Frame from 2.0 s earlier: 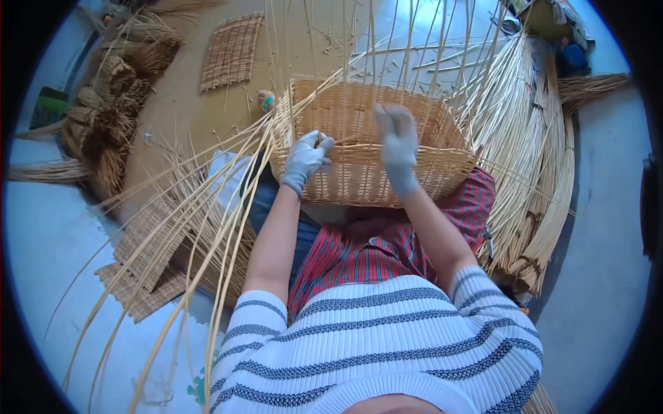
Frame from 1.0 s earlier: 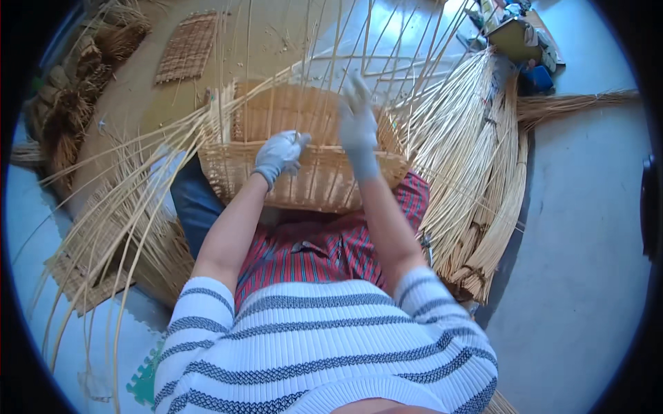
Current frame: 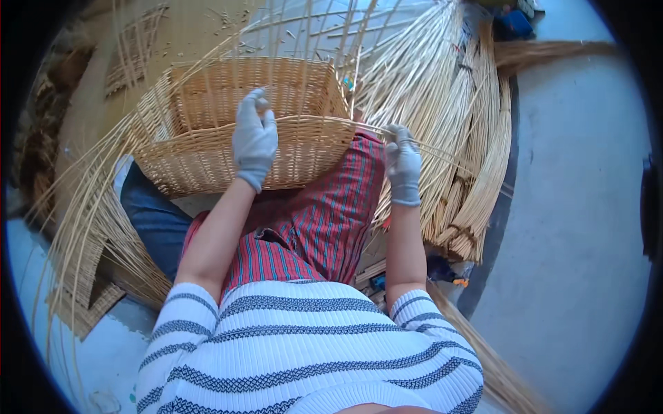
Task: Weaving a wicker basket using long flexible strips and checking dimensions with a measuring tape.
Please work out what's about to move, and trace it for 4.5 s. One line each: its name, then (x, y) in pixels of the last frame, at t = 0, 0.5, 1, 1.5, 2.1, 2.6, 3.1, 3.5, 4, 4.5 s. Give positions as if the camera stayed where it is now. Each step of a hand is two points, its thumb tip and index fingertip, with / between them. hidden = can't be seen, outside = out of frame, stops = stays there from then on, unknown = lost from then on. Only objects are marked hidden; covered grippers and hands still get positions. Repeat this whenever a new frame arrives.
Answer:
woven wicker basket: (240, 126) (249, 127) (248, 126) (243, 124) (221, 135) (221, 135) (230, 134) (239, 129) (238, 128) (244, 127)
left hand: (270, 103)/(262, 89) (333, 114)/(327, 112) (359, 121)/(351, 101) (390, 92)/(382, 49) (125, 152)/(134, 160) (128, 178)/(118, 163) (171, 149)/(166, 129) (178, 140)/(181, 134) (170, 130)/(166, 136) (218, 131)/(219, 135)
right hand: (404, 132)/(399, 131) (425, 93)/(433, 85) (320, 135)/(315, 111) (351, 109)/(363, 107) (205, 175)/(200, 168) (162, 266)/(145, 271) (240, 127)/(243, 122) (178, 90)/(177, 62) (248, 129)/(249, 127) (259, 99)/(265, 73)

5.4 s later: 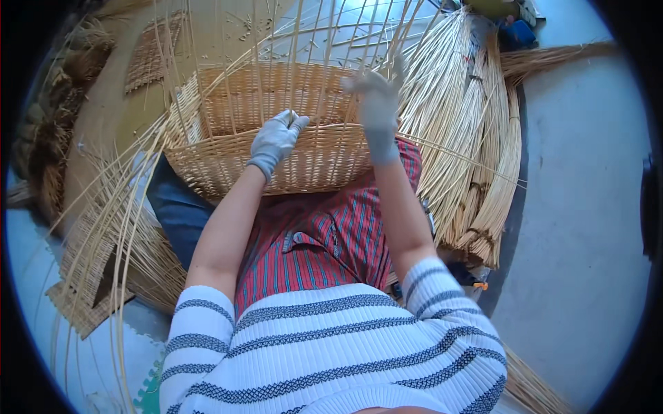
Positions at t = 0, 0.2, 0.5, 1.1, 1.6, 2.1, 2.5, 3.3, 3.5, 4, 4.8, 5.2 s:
left hand: (303, 118)/(293, 125) (299, 115)/(291, 94) (352, 114)/(341, 111) (244, 154)/(243, 144) (154, 188)/(157, 184) (115, 185)/(125, 168) (198, 154)/(174, 138) (197, 140)/(201, 139) (189, 148)/(191, 143) (224, 127)/(230, 137) (281, 128)/(275, 130) (279, 125)/(276, 130)
right hand: (354, 80)/(367, 57) (407, 150)/(404, 146) (377, 67)/(383, 39) (360, 131)/(385, 103) (165, 293)/(148, 280) (268, 93)/(251, 112) (273, 121)/(271, 115) (272, 122)/(278, 107) (292, 135)/(292, 131) (236, 69)/(234, 40) (325, 109)/(345, 91) (338, 148)/(336, 144)

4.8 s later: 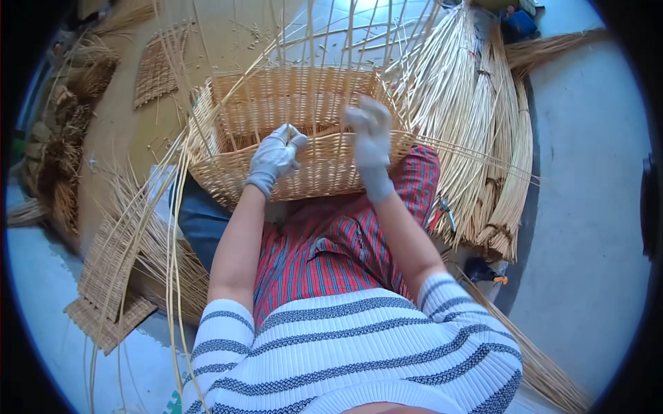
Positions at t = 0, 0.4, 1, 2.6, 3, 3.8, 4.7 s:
woven wicker basket: (295, 135) (297, 136) (295, 124) (301, 122) (292, 119) (300, 123) (295, 124)
left hand: (305, 138)/(298, 140) (303, 134)/(299, 139) (298, 96)/(293, 103) (371, 121)/(384, 100) (190, 141)/(181, 141) (202, 161)/(186, 144) (199, 161)/(185, 132)
right hand: (349, 118)/(367, 99) (362, 155)/(359, 150) (304, 89)/(309, 97) (426, 97)/(422, 85) (289, 142)/(279, 131) (199, 86)/(229, 73) (178, 42)/(171, 59)

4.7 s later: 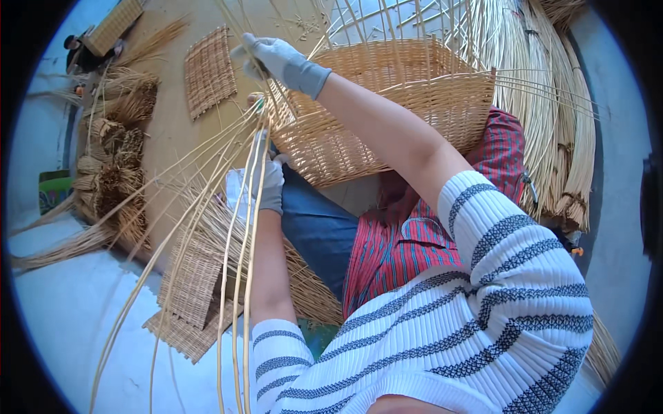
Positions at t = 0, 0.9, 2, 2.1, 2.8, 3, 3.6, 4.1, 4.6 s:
left hand: (285, 159)/(265, 133) (305, 120)/(301, 100) (355, 125)/(358, 91) (354, 125)/(357, 91) (449, 107)/(454, 73) (443, 103)/(450, 68) (251, 166)/(247, 163) (261, 161)/(241, 148) (206, 145)/(217, 127)
right hand: (239, 42)/(233, 62) (389, 96)/(384, 97) (367, 38)/(365, 16) (370, 37)/(368, 10) (486, 60)/(489, 49) (490, 42)/(493, 21) (379, 158)/(362, 148) (277, 269)/(271, 255) (369, 85)/(362, 110)

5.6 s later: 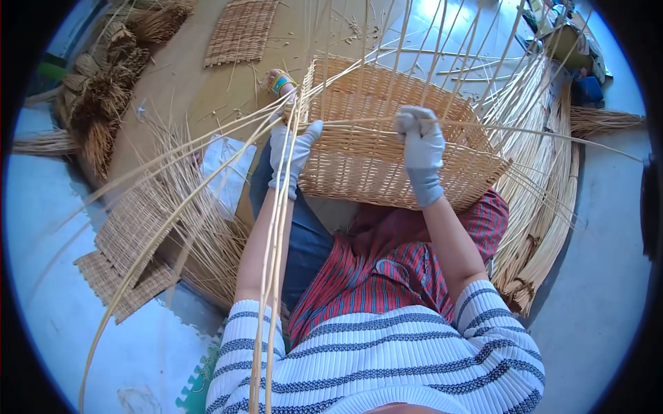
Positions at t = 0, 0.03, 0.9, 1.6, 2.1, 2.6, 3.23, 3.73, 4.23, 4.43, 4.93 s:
woven wicker basket: (396, 135) (394, 135) (398, 141) (400, 142) (393, 140) (395, 144) (427, 151) (409, 146) (418, 148) (410, 146) (375, 140)
left hand: (320, 125)/(295, 103) (319, 126)/(294, 104) (347, 128)/(345, 121) (370, 115)/(358, 115) (413, 129)/(401, 134) (437, 161)/(460, 138) (493, 157)/(509, 143) (467, 169)/(490, 149) (493, 159)/(496, 146) (467, 146)/(465, 146) (450, 167)/(458, 151)
right hand: (405, 113)/(403, 107) (405, 108)/(404, 102) (425, 140)/(427, 134) (442, 138)/(434, 136) (460, 93)/(465, 75) (502, 126)/(509, 113) (525, 163)/(527, 163) (517, 112)/(519, 107) (489, 187)/(495, 163) (496, 157)/(516, 141) (498, 149)/(498, 152)

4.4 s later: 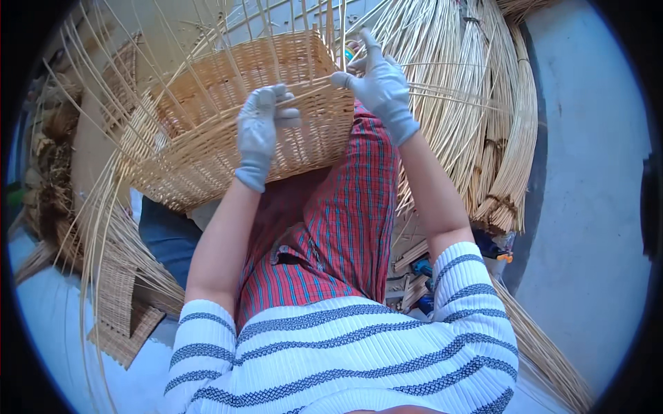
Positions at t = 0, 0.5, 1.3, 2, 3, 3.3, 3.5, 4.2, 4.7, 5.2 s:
woven wicker basket: (238, 119) (233, 124) (227, 128) (232, 126) (202, 136) (215, 127) (211, 125) (215, 126) (213, 131) (225, 129)
left hand: (268, 88)/(282, 86) (254, 125)/(249, 104) (155, 186)/(137, 173) (156, 187)/(136, 170) (148, 175)/(132, 161) (152, 141)/(153, 149) (157, 143)/(153, 149) (194, 119)/(196, 135) (229, 129)/(241, 92) (289, 112)/(308, 72)
right hand: (335, 72)/(362, 37) (357, 60)/(363, 62) (120, 118)/(167, 102) (101, 103)/(113, 99) (207, 129)/(207, 124) (136, 102)/(120, 76) (174, 88)/(179, 62) (183, 74)/(170, 48) (256, 44)/(254, 17) (386, 30)/(390, 8)

